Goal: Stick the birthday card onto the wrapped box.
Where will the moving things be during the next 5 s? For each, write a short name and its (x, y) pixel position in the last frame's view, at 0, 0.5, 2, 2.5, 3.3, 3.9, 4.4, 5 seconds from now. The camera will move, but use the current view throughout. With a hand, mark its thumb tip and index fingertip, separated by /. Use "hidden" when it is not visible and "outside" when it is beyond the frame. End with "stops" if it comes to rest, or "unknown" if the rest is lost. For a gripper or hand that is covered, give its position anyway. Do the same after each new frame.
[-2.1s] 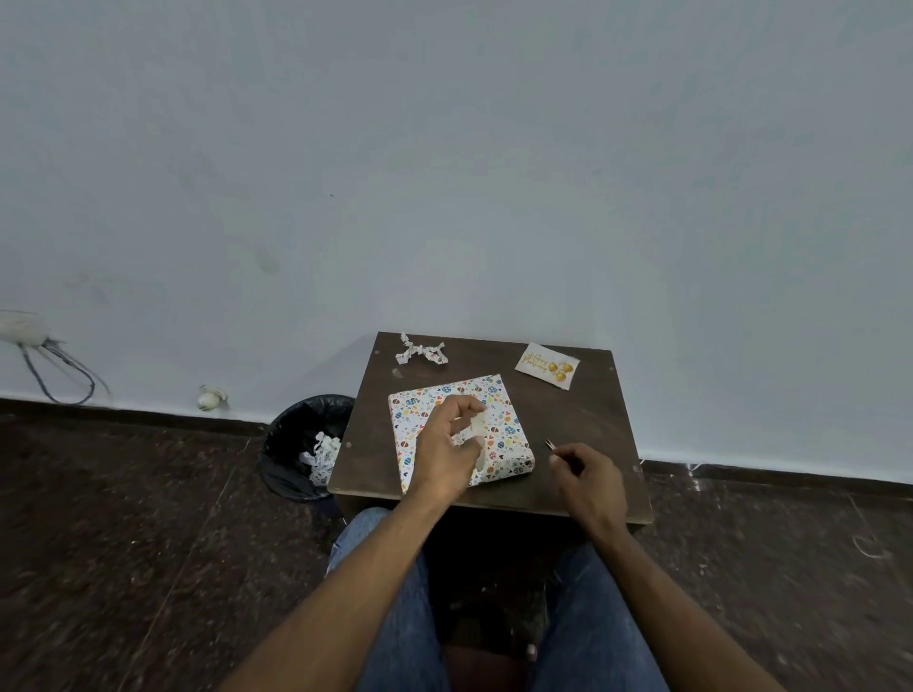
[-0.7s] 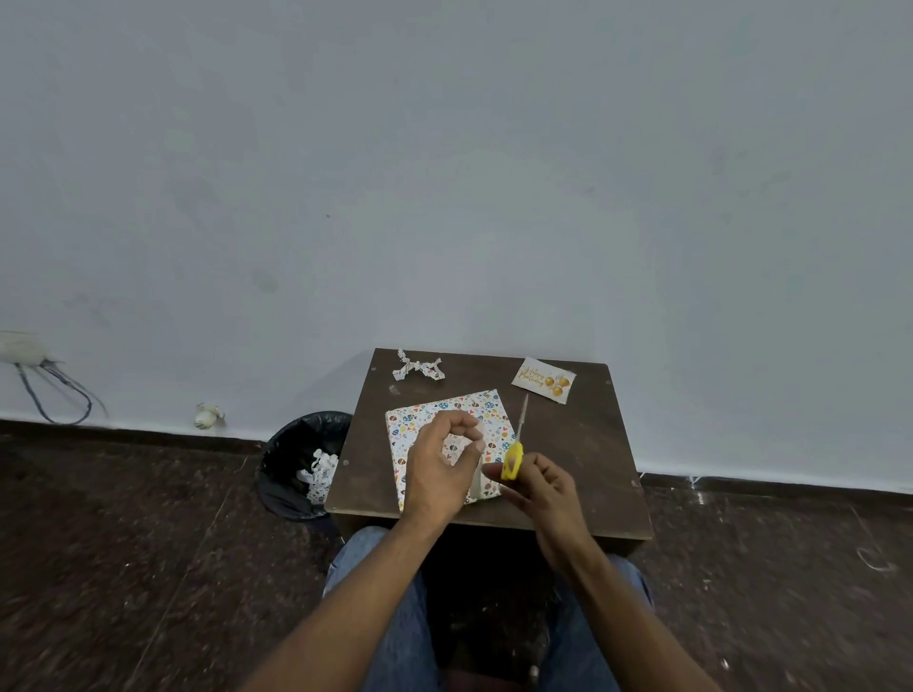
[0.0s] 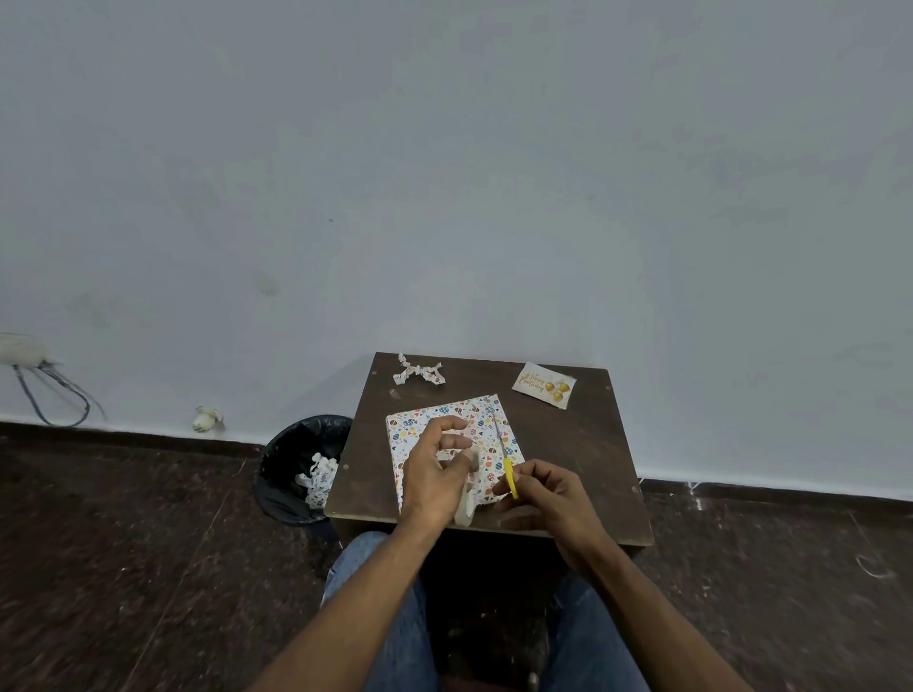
yellow-handled scissors: (506, 462) (504, 484) (571, 495) stops
roll of clear tape: (468, 491) (461, 504) (471, 487) (492, 467) (577, 449) stops
left hand: (463, 453)/(468, 426) (470, 460)/(481, 434) (473, 456)/(460, 421) (470, 462)/(456, 420) (450, 480)/(459, 446) (434, 493)/(449, 458) (424, 505)/(410, 475) (422, 503)/(408, 473)
right hand: (509, 476)/(503, 489) (507, 501)/(517, 496) (578, 507)/(590, 507) (476, 501)/(493, 504) (546, 459)/(557, 450) (459, 477)/(461, 490) (434, 503)/(438, 516) (428, 490)/(433, 514)

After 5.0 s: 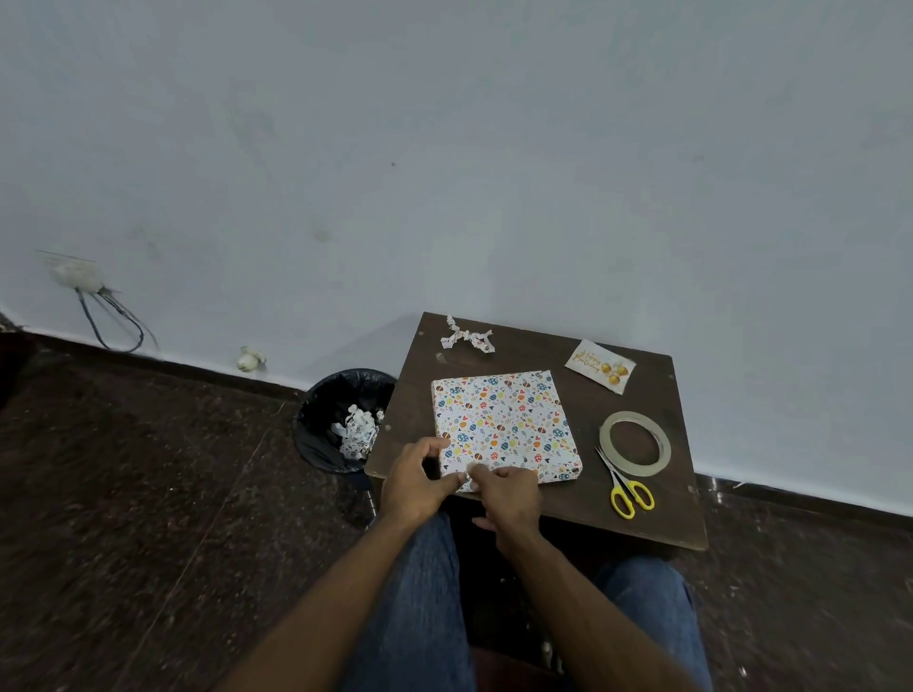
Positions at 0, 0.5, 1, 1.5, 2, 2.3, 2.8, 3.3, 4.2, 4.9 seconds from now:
box wrapped in patterned paper: (505, 428) (505, 428) (505, 428) (505, 428) (507, 429) (537, 388) (506, 431) stops
white and gold birthday card: (601, 367) (601, 367) (601, 367) (601, 367) (601, 367) (601, 367) (601, 367) (601, 367) (567, 352) (507, 427)
left hand: (465, 475)/(453, 443) (472, 474)/(453, 446) (463, 479)/(451, 447) (463, 478)/(448, 440) (464, 457)/(461, 449) (496, 425)/(477, 409) (458, 423)/(458, 418) (495, 427)/(478, 385) (499, 435)/(487, 394) (486, 442)/(481, 407)
right hand: (473, 464)/(475, 488) (469, 465)/(483, 508) (475, 472)/(493, 501) (534, 461)/(537, 472) (548, 444)/(571, 450) (568, 380)/(594, 362) (480, 496)/(481, 469) (535, 459)/(531, 445) (558, 375)/(575, 340) (516, 454)/(523, 403)

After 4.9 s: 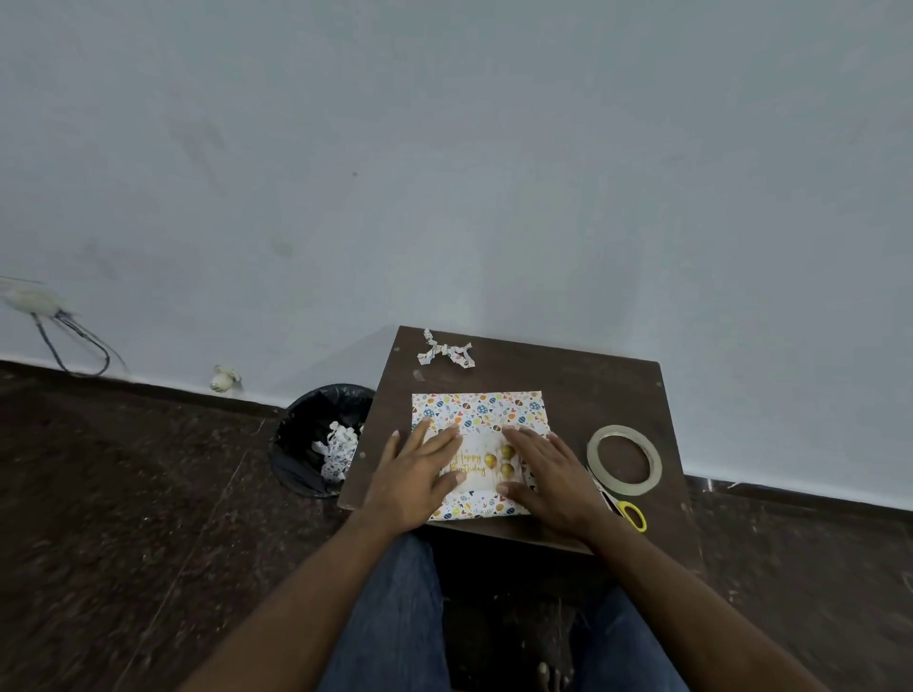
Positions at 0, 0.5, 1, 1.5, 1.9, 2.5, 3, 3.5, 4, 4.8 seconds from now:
roll of clear tape: (625, 459) (625, 459) (625, 459) (625, 459) (627, 454) (553, 457) (554, 459) (548, 467) stops
white and gold birthday card: (484, 458) (487, 455) (489, 456) (505, 478) stops
left hand: (464, 470)/(460, 429) (467, 465)/(459, 432) (469, 470)/(459, 464) (467, 473)/(461, 455) (462, 466)/(467, 456) (519, 447)/(524, 455) (513, 448)/(519, 452) (497, 446)/(505, 458) (507, 454)/(523, 440) (508, 445)/(513, 448)
right hand: (497, 480)/(504, 423) (485, 484)/(512, 471) (510, 467)/(490, 432) (531, 458)/(523, 429) (617, 477)/(614, 477) (539, 485)/(537, 482) (540, 492)/(536, 487) (529, 501)/(529, 501) (536, 491)/(535, 492) (533, 499)/(533, 490)

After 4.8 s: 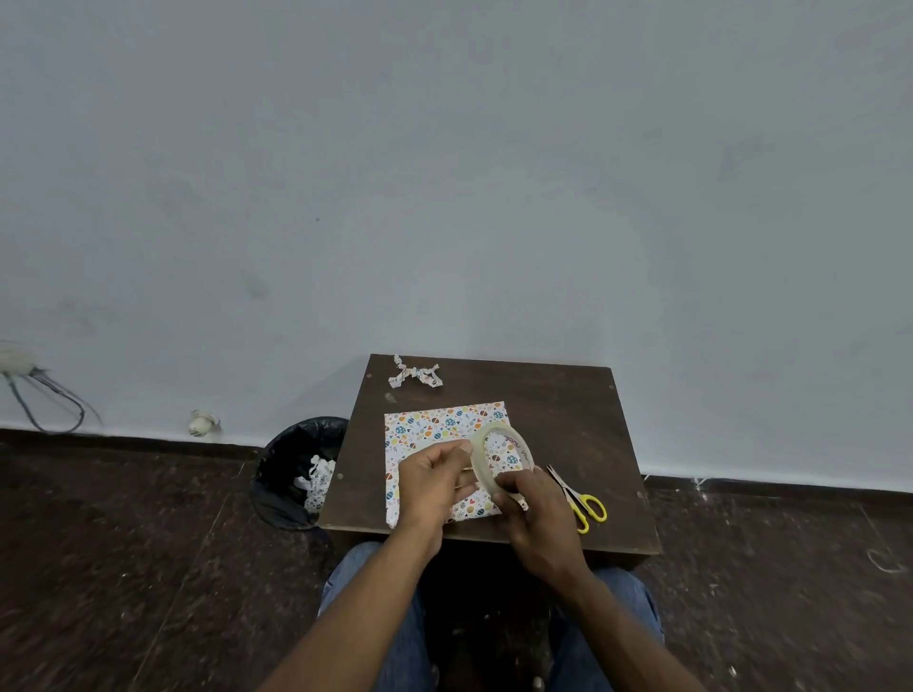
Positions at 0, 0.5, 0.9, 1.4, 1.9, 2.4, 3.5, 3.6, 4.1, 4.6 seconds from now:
yellow-handled scissors: (576, 501) (576, 501) (576, 501) (576, 501) (576, 501) (576, 501) (574, 503) (572, 502) (557, 485) (541, 501)
roll of clear tape: (502, 461) (509, 462) (509, 472) (498, 481) (496, 487) (505, 499) (495, 504) (493, 503) (489, 508) (489, 520)
left hand: (470, 448)/(475, 450) (472, 461)/(474, 469) (462, 456)/(466, 471) (486, 452)/(482, 464) (496, 464)/(498, 452) (505, 467)/(505, 466) (494, 469)/(503, 433) (495, 468)/(502, 433) (486, 466)/(496, 438) (492, 477)/(504, 447)
right hand: (496, 495)/(496, 487) (507, 500)/(504, 495) (503, 506)/(503, 500) (492, 489)/(487, 451) (493, 494)/(486, 454) (498, 487)/(512, 434) (571, 513)/(594, 508) (571, 511)/(596, 509) (562, 496)/(565, 503) (547, 515)/(564, 503)

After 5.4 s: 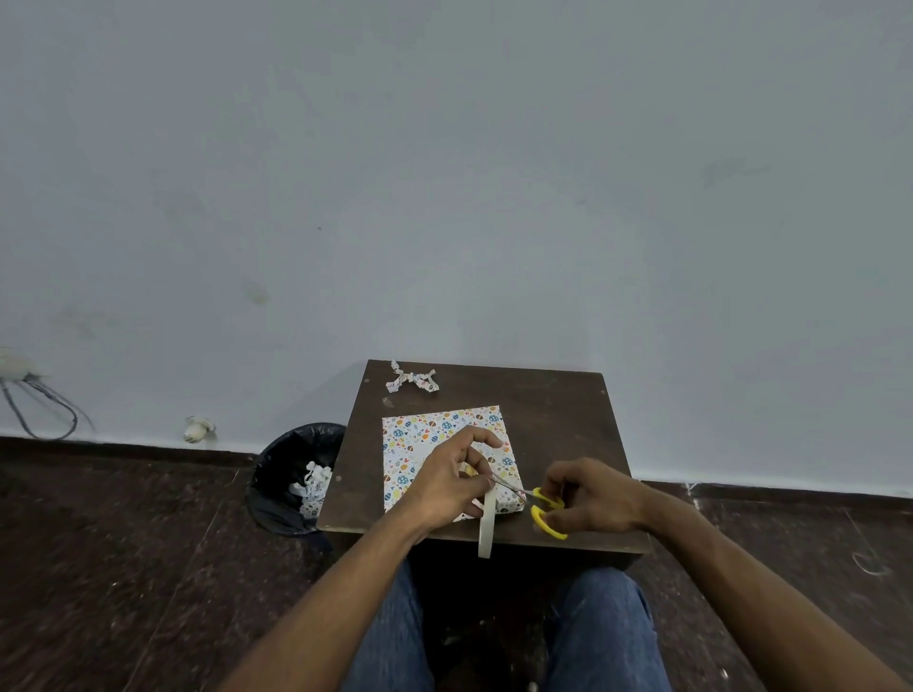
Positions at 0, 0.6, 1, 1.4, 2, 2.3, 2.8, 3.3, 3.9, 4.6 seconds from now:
yellow-handled scissors: (534, 499) (566, 497) stops
roll of clear tape: (488, 521) (488, 507) (494, 479) (494, 470) (540, 459) (567, 442) (567, 451) stops
left hand: (489, 481)/(501, 447) (483, 471)/(489, 430) (484, 459)/(479, 419) (486, 452)/(463, 411) (473, 459)/(467, 426) (464, 470)/(473, 444) (469, 482)/(482, 455) (461, 488)/(474, 454) (449, 519)/(457, 471) (449, 519)/(457, 471)
right hand: (540, 520)/(551, 508) (564, 513)/(581, 516) (500, 503)/(505, 492) (484, 496)/(485, 499) (530, 489)/(543, 498) (559, 457)/(567, 455) (499, 439)/(493, 454) (482, 472)/(485, 486) (479, 484)/(482, 495) (474, 494)/(483, 494)

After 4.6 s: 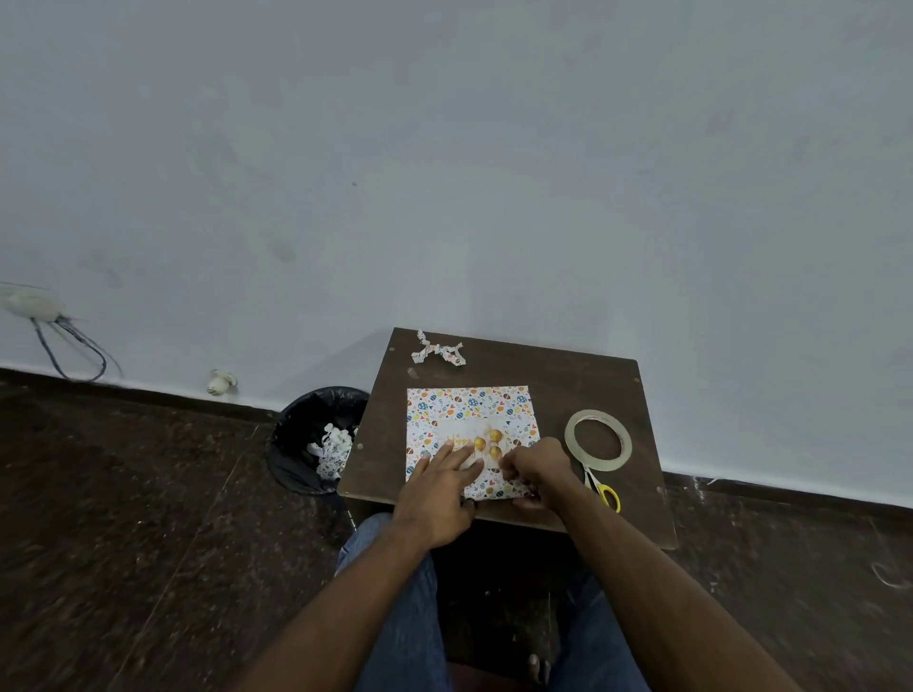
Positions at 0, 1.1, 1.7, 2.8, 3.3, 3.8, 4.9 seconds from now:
roll of clear tape: (598, 439) (597, 439) (572, 437) (540, 464) (530, 476) (535, 487) (520, 495)
left hand: (470, 497)/(482, 450) (470, 496)/(481, 450) (477, 469)/(481, 452) (523, 452)/(525, 454) (526, 451)/(525, 442) (535, 461)/(538, 462) (517, 456)/(528, 428)
right hand: (498, 474)/(506, 474) (581, 458)/(588, 445) (571, 463)/(570, 459) (532, 488)/(523, 451) (531, 488)/(521, 453) (531, 472)/(543, 429) (584, 498)/(611, 504)

